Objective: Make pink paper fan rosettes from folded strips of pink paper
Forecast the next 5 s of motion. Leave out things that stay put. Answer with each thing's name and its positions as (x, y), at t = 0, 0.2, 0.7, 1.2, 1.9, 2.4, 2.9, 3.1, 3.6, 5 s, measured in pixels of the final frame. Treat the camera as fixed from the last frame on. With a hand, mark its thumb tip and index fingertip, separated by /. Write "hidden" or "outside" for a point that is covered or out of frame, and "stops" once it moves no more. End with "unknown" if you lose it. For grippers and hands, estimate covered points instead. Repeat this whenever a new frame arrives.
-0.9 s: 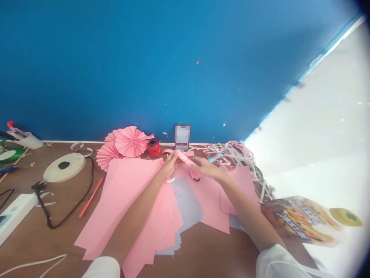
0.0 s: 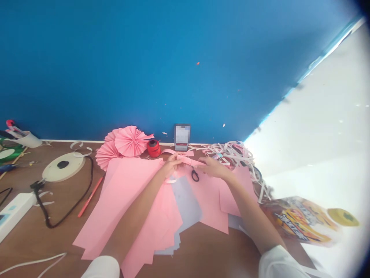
pink pleated paper fan: (190, 161) (192, 161) (193, 160) (191, 156) (181, 158) (173, 154) (184, 158) (184, 161) (184, 163) (186, 157)
left hand: (184, 161)/(185, 155) (185, 161)/(184, 161) (186, 160)/(186, 160) (179, 156)/(183, 156) (180, 156)/(181, 155) (169, 146)/(179, 148) (185, 158)/(187, 154) (181, 155)/(183, 155) (183, 155)/(185, 153) (176, 152)/(176, 153)
right hand: (197, 166)/(203, 168) (201, 166)/(204, 166) (205, 161)/(209, 165) (204, 154)/(206, 158) (189, 161)/(190, 167) (215, 156)/(210, 153) (193, 167)/(190, 154) (195, 163)/(190, 161) (193, 164)/(191, 160) (194, 155)/(194, 153)

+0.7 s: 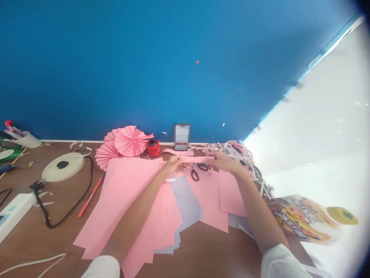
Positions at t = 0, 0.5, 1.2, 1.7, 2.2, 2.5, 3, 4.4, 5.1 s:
pink pleated paper fan: (193, 160) (191, 155) (181, 158) (172, 153) (184, 158) (184, 161) (184, 163) (186, 156) (186, 154)
left hand: (185, 160)/(186, 160) (178, 155)/(183, 155) (180, 156)/(181, 154) (169, 146)/(179, 148) (185, 157)/(187, 154) (181, 154)/(183, 155) (183, 155)/(185, 153) (176, 152)/(176, 152) (179, 153)/(176, 153)
right hand: (205, 160)/(208, 164) (204, 154)/(206, 158) (189, 161)/(189, 166) (215, 155)/(210, 153) (193, 166)/(190, 153) (195, 163)/(190, 161) (193, 164)/(191, 160) (194, 154)/(194, 153) (198, 155)/(200, 149)

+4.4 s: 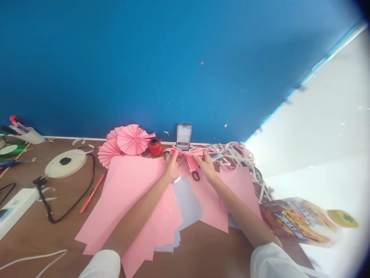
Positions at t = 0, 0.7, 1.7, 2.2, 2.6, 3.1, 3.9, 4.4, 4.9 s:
left hand: (178, 151)/(177, 152) (181, 153)/(178, 153) (183, 154)/(181, 152) (186, 158)/(183, 154) (187, 159)/(185, 154) (183, 155)/(180, 152) unknown
right hand: (196, 154)/(195, 153) (199, 155)/(202, 149) (193, 159)/(197, 151) (194, 159)/(198, 150) (193, 162)/(195, 150) (194, 159)/(197, 148) (192, 158)/(198, 151) (195, 157)/(193, 154) (193, 161)/(192, 159)

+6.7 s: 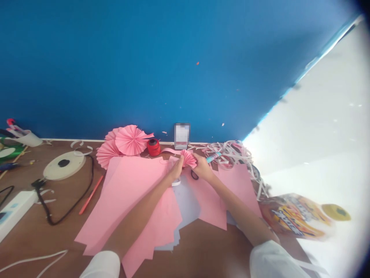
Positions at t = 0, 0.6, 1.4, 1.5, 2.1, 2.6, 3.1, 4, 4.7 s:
pink pleated paper fan: (188, 158) (191, 160) (194, 165) (193, 164) (194, 164) (192, 156) (191, 158) (191, 165) (190, 165)
right hand: (189, 163)/(187, 159) (191, 166)/(191, 162) (198, 175)/(190, 155) (198, 177)/(189, 154) (196, 171)/(189, 155) (197, 157)/(197, 150) (194, 162)/(191, 153) (194, 166)/(191, 163) (196, 164)/(194, 166)

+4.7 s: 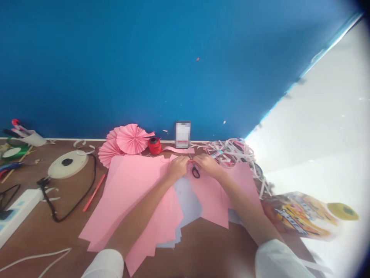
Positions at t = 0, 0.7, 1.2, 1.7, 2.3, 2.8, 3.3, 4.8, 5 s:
pink pleated paper fan: (191, 163) (192, 160) (191, 155) (187, 152) (183, 150) (189, 156) (184, 150) (192, 163) (194, 163)
left hand: (188, 162)/(190, 163) (190, 162)/(193, 157) (187, 160)/(188, 153) (185, 155)/(182, 151) (179, 150)/(178, 148) (186, 156)/(185, 150) (181, 151)/(180, 148) (189, 163)/(189, 152) (189, 161)/(188, 152)
right hand: (198, 162)/(196, 164) (200, 159)/(192, 156) (196, 161)/(192, 148) (196, 161)/(193, 146) (191, 163)/(194, 142) (194, 156)/(195, 147) (193, 158)/(193, 147) (194, 160)/(194, 159) (197, 157)/(197, 158)

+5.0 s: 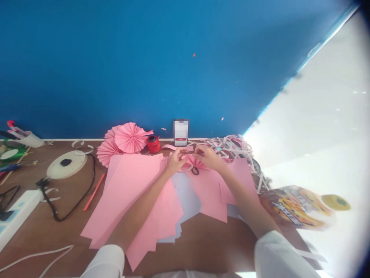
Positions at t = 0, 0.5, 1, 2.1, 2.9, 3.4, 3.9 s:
pink pleated paper fan: (193, 161) (192, 160) (191, 158) (191, 158) (187, 153) (191, 165) (192, 158)
left hand: (187, 159)/(187, 150) (190, 159)/(188, 152) (186, 157)/(184, 157) (184, 159)/(186, 150) (178, 150)/(178, 152) (189, 155)/(183, 160) (184, 151)/(179, 157)
right hand: (195, 154)/(196, 155) (195, 154)/(193, 153) (199, 156)/(196, 150) (197, 155)/(194, 146) (198, 150)/(197, 144) (197, 151)/(195, 145) (201, 146)/(201, 143)

